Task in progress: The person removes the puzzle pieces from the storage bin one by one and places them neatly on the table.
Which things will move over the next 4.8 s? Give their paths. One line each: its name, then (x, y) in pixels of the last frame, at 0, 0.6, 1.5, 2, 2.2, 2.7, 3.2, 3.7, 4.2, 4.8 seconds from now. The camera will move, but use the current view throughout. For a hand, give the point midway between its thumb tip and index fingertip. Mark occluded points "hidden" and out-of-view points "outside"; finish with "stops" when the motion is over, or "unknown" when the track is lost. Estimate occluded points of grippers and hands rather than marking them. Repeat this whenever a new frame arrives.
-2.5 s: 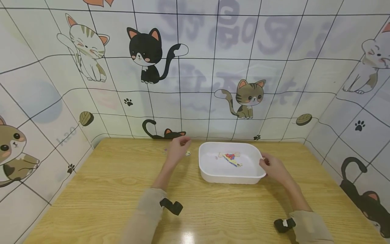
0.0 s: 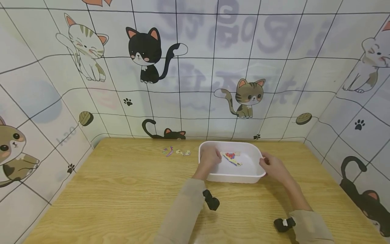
tiny pinkish puzzle piece: hidden hidden (219, 145) (207, 142) (201, 142) (184, 143) (164, 148) (161, 150) stops
left hand: (222, 160) (225, 158) (222, 145) (210, 142) (203, 141) (186, 144) (165, 148) (160, 150) (160, 150) (159, 147)

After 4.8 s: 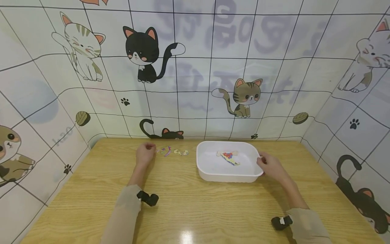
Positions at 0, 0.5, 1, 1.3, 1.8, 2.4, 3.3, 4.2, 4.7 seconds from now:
left hand: (157, 147) (170, 141) (191, 142) (204, 146) (219, 150) (221, 152) (220, 158) (226, 158) (225, 153)

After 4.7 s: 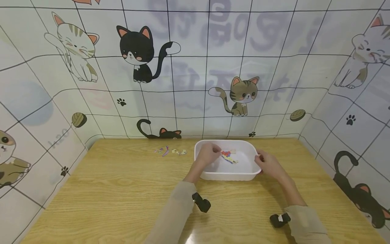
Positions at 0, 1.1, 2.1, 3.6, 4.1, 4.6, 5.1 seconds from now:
small beige and purple puzzle piece: (220, 150) (201, 144) (164, 146) (153, 150) stops
left hand: (223, 152) (204, 145) (164, 145) (155, 145) (178, 142) (201, 146) (217, 151)

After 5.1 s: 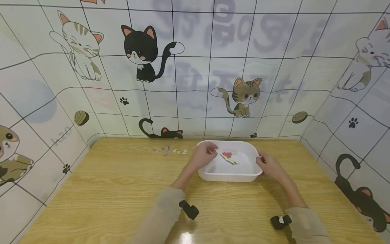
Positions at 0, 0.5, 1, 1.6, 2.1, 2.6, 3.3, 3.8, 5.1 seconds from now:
red and purple puzzle piece: (227, 155) (227, 155) (227, 155) (225, 159) (226, 159) (229, 157) (225, 150) (218, 147) (187, 149)
left hand: (219, 151) (228, 156) (229, 158) (227, 162) (228, 161) (231, 162) (227, 152) (218, 148) (187, 148)

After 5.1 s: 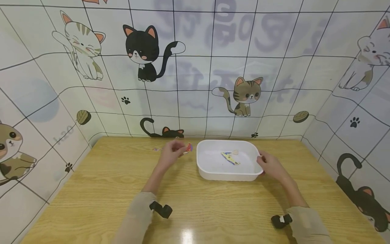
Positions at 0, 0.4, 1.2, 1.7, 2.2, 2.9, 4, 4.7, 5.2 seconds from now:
red and purple puzzle piece: (188, 148) (187, 158) (188, 162) stops
large yellow and blue puzzle piece: (230, 159) (230, 159) (230, 159) (230, 159) (230, 159) (230, 159) (235, 163) (230, 153) (217, 143)
left hand: (188, 148) (186, 158) (187, 151) (202, 147) (221, 150) (229, 157) (228, 163) (224, 151) (211, 143)

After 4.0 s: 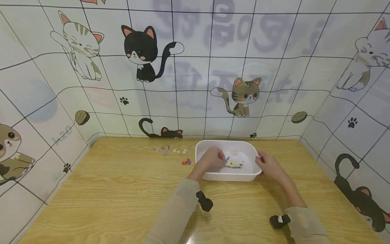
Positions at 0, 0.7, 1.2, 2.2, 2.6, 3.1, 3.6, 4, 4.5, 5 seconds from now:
large yellow and blue puzzle piece: (233, 163) (228, 154) (215, 143) (180, 151) (173, 158) (170, 161) stops
left hand: (227, 163) (223, 151) (209, 143) (175, 151) (167, 157) (164, 161) (163, 161) (166, 155) (182, 149) (201, 148)

